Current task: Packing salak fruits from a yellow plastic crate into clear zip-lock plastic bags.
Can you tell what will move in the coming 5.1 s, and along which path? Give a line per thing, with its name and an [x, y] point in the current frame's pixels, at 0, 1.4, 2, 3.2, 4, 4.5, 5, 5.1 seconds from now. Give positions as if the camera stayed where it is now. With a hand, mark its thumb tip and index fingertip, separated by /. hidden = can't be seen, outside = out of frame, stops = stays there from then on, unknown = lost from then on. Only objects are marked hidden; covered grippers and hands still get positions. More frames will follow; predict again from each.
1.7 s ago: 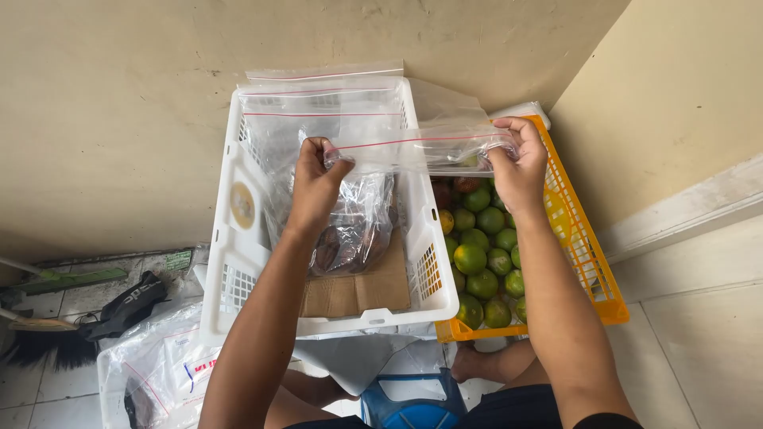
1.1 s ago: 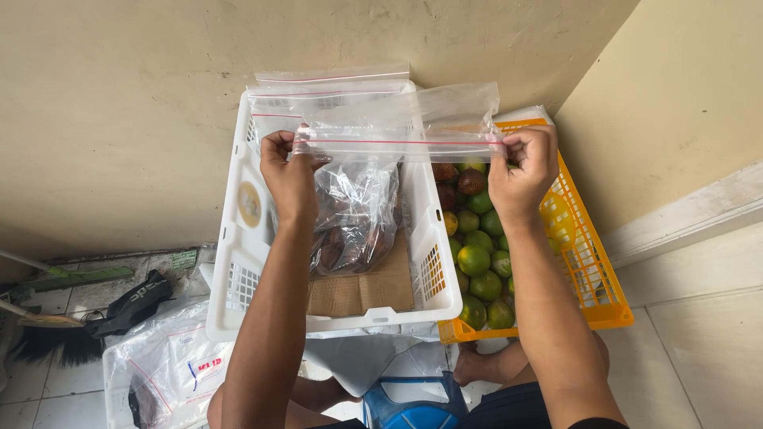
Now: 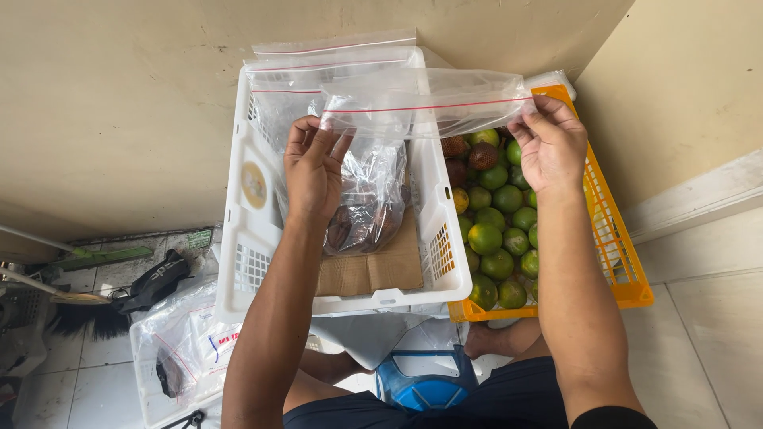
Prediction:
clear zip-lock bag: [426, 105] [421, 122] [416, 114] [447, 128] [418, 120] [472, 132] stops
left hand: [328, 125]/[319, 126] [330, 145]/[324, 129] [314, 139]/[304, 137] [352, 138]/[352, 134] [315, 135]/[306, 134] [393, 155]/[373, 143] [373, 132]/[355, 125] [404, 154]/[371, 128]
right hand: [526, 107]/[532, 100] [503, 146]/[499, 108] [503, 127]/[533, 114] [552, 130]/[542, 107] [501, 125]/[524, 99] [559, 109]/[559, 113] [570, 112]/[574, 103] [567, 112]/[570, 104]

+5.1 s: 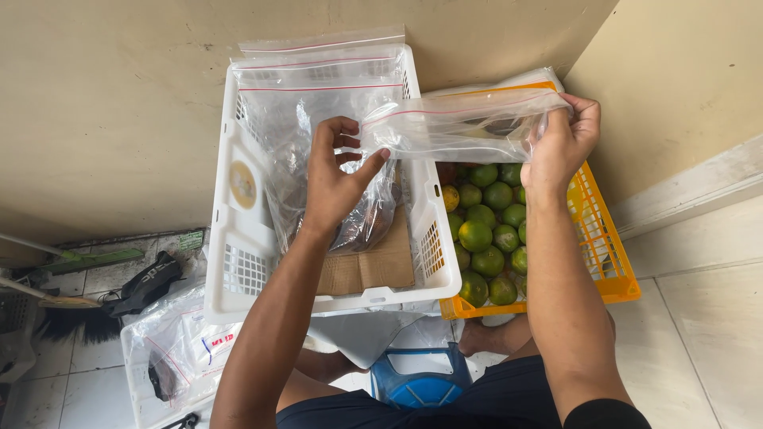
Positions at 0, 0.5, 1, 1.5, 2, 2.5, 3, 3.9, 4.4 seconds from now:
clear zip-lock bag: [459, 125] [404, 134] [411, 150] [414, 136] [416, 135] [383, 134] [417, 121] [363, 235] [334, 247]
left hand: [390, 152]/[356, 126] [314, 133]/[313, 136] [313, 141]/[304, 149] [326, 144]/[323, 134] [326, 131]/[309, 132] [288, 129]/[282, 130] [314, 129]/[304, 119] [338, 230]/[350, 228] [352, 285]/[362, 237]
right hand: [551, 108]/[554, 100] [492, 121]/[495, 111] [507, 135]/[502, 129] [493, 128]/[506, 110] [516, 106]/[519, 98] [453, 146]/[478, 117] [510, 105]/[508, 92] [408, 203]/[403, 210] [378, 256]/[370, 255]

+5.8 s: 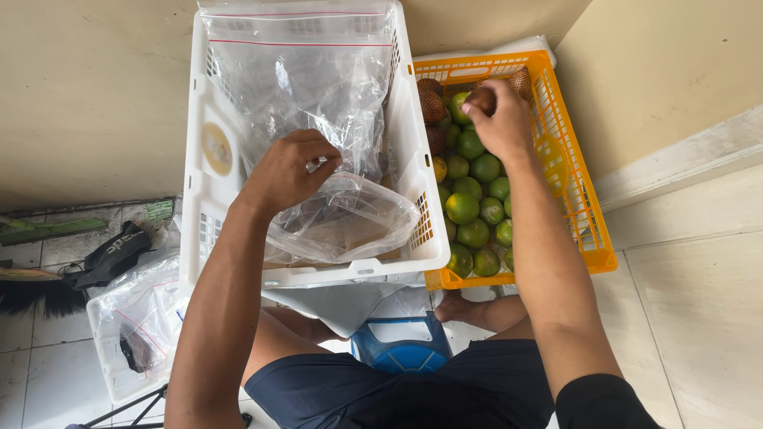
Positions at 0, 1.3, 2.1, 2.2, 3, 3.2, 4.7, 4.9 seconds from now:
clear zip-lock bag: [343, 218] [334, 229] [348, 223] [347, 224] [329, 233] [326, 232] [354, 221] [354, 220]
reddish-brown salak fruit: [480, 101] [371, 235] [383, 227] stops
dark brown salak fruit: [434, 139] [434, 139] [441, 136] [441, 135] [354, 204] [358, 229] [319, 239] [319, 239]
round scaly salak fruit: [430, 107] [430, 107] [430, 107] [430, 107] [430, 107] [430, 107] [459, 87] [401, 139]
left hand: [336, 162]/[343, 159] [334, 195]/[351, 199] [331, 190]/[345, 195] [331, 190]/[345, 196] [337, 186]/[348, 194] [338, 184]/[350, 190] stops
right hand: [466, 107]/[485, 83] [376, 238]/[366, 233] [425, 152]/[450, 127] [429, 150]/[456, 127] [356, 226]/[348, 187] [364, 245]/[347, 218] [444, 103]/[453, 60] [392, 168]/[381, 117]

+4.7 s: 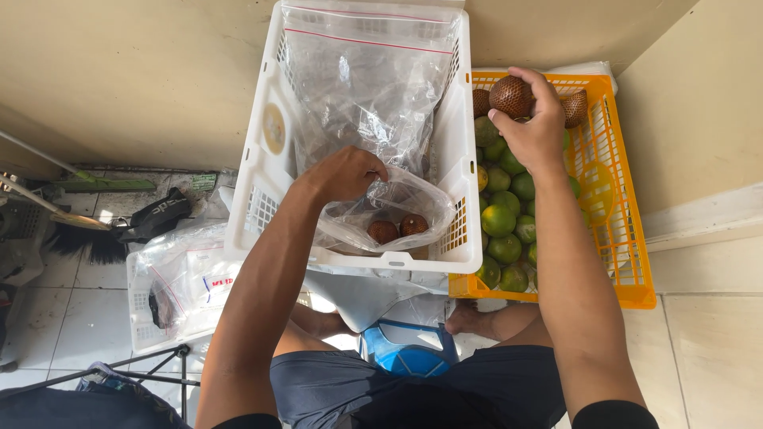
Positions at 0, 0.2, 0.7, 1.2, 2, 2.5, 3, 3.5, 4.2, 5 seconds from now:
clear zip-lock bag: [387, 214] [387, 213] [367, 221] [389, 215] [390, 215] [390, 214] [388, 211] [386, 218] [371, 219] [391, 212]
round scaly salak fruit: [511, 97] [446, 140] [383, 230] stops
large scaly salak fruit: [480, 101] [480, 101] [480, 101] [480, 101] [480, 101] [488, 104] [533, 76] [425, 151] [385, 211] [367, 208]
right hand: [495, 110]/[511, 69] [435, 165]/[432, 114] [396, 234]/[371, 222] [430, 151]/[418, 147] [480, 108]/[504, 87] [474, 110]/[496, 90] [511, 82]/[548, 61] [412, 169]/[416, 125] [390, 226]/[370, 202] [545, 120]/[563, 97]

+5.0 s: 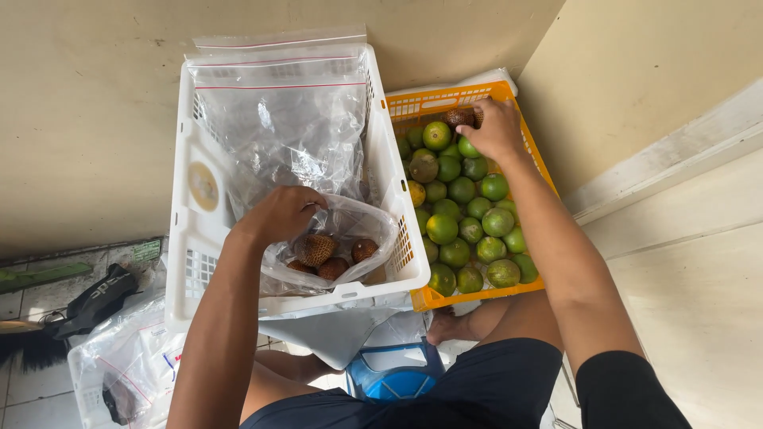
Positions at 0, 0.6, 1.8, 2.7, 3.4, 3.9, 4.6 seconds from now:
pointed brown salak fruit: [461, 118] [466, 100] [448, 153] [436, 143] [431, 137] [428, 135] [435, 144]
left hand: [315, 206]/[325, 208] [342, 165]/[354, 147] [445, 170]/[450, 138] [431, 148]/[433, 137] [316, 118]/[336, 112] [223, 197]/[219, 199] [425, 159]/[426, 128]
right hand: [459, 129]/[470, 106] [462, 122]/[480, 82] [440, 176]/[458, 172] [423, 160]/[460, 124] [424, 156]/[466, 110] [429, 153]/[462, 114] [434, 160]/[443, 118]

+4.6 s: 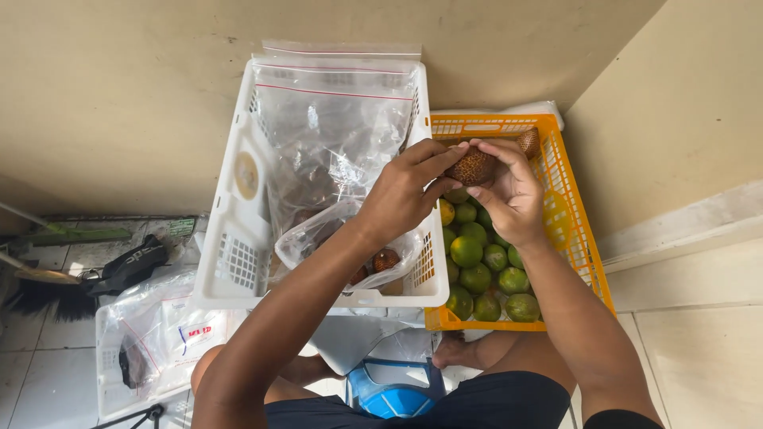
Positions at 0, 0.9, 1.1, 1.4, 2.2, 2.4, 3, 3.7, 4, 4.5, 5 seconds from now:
pointed brown salak fruit: [471, 166] [462, 164] [457, 167] [460, 166] [461, 172] [460, 173] [460, 175] [461, 165] [458, 169] [439, 181] [429, 194]
left hand: [459, 179]/[464, 149] [467, 178]/[461, 142] [462, 179]/[457, 148] [454, 186]/[452, 148] [457, 190]/[452, 155] [454, 187]/[451, 157] [452, 188]/[449, 159] [446, 173]/[444, 150] [397, 138]/[380, 157] [348, 156]/[370, 134] [386, 151]/[377, 165]
right hand: [468, 181]/[482, 142] [473, 182]/[470, 152] [467, 186]/[464, 156] [480, 174]/[465, 162] [471, 176]/[460, 155] [465, 178]/[458, 156] [462, 180]/[458, 158] [474, 167]/[456, 159] [449, 188]/[465, 156] [436, 199]/[445, 167] [428, 210]/[434, 169]

